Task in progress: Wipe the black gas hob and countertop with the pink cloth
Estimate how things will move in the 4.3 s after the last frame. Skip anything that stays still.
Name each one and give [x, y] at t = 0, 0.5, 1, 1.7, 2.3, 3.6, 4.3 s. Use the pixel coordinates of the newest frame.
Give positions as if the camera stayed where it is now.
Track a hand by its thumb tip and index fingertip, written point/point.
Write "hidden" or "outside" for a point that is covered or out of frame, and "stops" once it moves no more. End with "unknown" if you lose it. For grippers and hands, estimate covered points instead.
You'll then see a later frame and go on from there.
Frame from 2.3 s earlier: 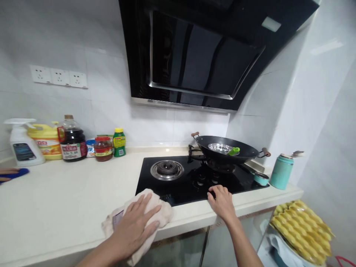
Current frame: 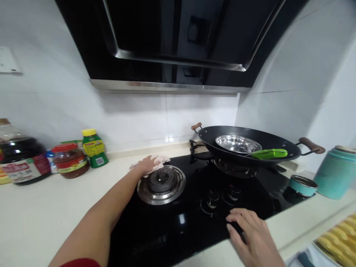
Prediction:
pink cloth: [151, 163] [140, 175] [133, 196] [150, 227] outside [152, 167] [120, 252]
left hand: [159, 162]/[157, 157] [148, 173]/[149, 166] [142, 191]/[144, 179] [163, 224]/[166, 206] outside/[175, 221] [111, 224]/[124, 212] [96, 213]/[107, 205]
right hand: [228, 227]/[227, 222] [229, 227]/[227, 222] [229, 228]/[226, 223] [230, 230]/[226, 224] outside/[168, 243] [149, 169]/[151, 164] outside

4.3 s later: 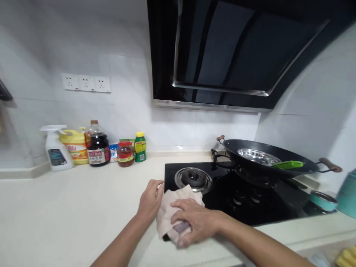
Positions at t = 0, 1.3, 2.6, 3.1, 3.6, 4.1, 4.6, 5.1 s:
pink cloth: [179, 212] [219, 182] [249, 201] [284, 231] [276, 211] [194, 232] [203, 254] [259, 250]
left hand: [162, 185]/[165, 183] [172, 193]/[174, 194] [172, 196]/[173, 199] [173, 197]/[174, 199] [174, 199]/[174, 198] [184, 207]/[184, 201] outside/[215, 237] outside/[274, 240]
right hand: [183, 243]/[172, 223] [212, 182]/[215, 177] [238, 185]/[239, 188] [291, 227]/[275, 214] [278, 217]/[271, 203] [196, 254]/[195, 231] [256, 216]/[249, 210] [261, 212]/[251, 211]

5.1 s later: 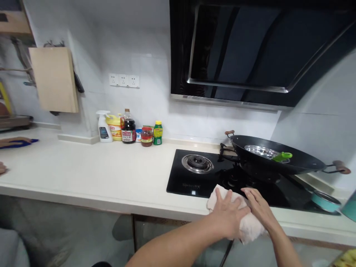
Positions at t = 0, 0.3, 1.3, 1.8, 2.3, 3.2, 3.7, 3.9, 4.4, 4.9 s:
pink cloth: [236, 214] [206, 209] [119, 200] [154, 206] [138, 191] [115, 172] [113, 181] [141, 197] [91, 195] [112, 199]
left hand: [252, 240]/[251, 210] [211, 233]/[214, 203] [120, 216]/[125, 189] [154, 207]/[157, 193] [143, 172]/[142, 168] [122, 168]/[122, 162] [122, 179]/[122, 171] [149, 196]/[152, 184] [84, 206]/[101, 184] unknown
right hand: [246, 191]/[240, 191] [242, 193]/[239, 194] [239, 199]/[239, 196] stops

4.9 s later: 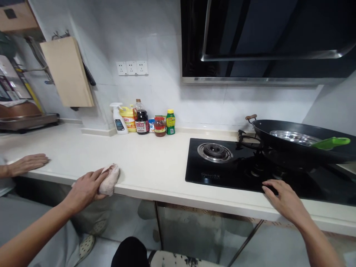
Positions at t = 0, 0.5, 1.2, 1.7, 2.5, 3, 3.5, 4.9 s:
pink cloth: [134, 186] [152, 189] [242, 200] [249, 202] [206, 193] [257, 201] [336, 210] [219, 171]
right hand: [265, 188]/[263, 185] [263, 185]/[262, 184] [264, 229]/[267, 214] [250, 215]/[270, 197] [196, 200]/[200, 185] [268, 208]/[260, 193] [344, 232]/[337, 202] [209, 170]/[207, 162]

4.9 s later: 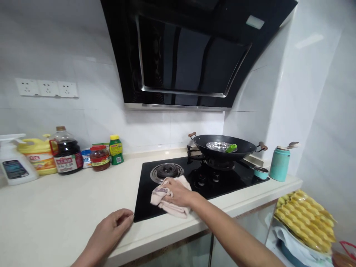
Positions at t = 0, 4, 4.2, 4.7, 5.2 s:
pink cloth: [172, 197] hidden [162, 164] [153, 167] [150, 178]
left hand: [133, 216]/[133, 220] [144, 181]/[147, 181] [143, 180]/[146, 180] [143, 181]/[145, 183] [140, 181]/[143, 182]

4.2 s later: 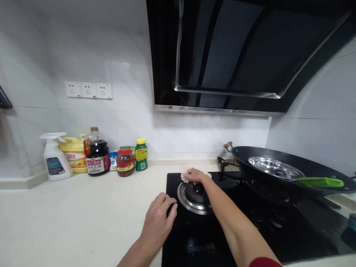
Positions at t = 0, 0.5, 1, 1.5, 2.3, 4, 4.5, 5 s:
pink cloth: [190, 177] [180, 179] [179, 197] [211, 227] [222, 209] [232, 198] [220, 218] outside
left hand: [174, 205]/[177, 205] [174, 206]/[176, 208] [170, 205]/[173, 206] [170, 207]/[172, 210] [174, 210]/[178, 213] [182, 220]/[182, 223] [182, 220]/[183, 224] [183, 223]/[183, 226]
right hand: [184, 177]/[187, 175] [175, 180]/[179, 179] [167, 202]/[180, 203] [197, 212]/[213, 217] [214, 207]/[215, 199] [222, 190]/[229, 189] [216, 220]/[216, 209] outside/[267, 253]

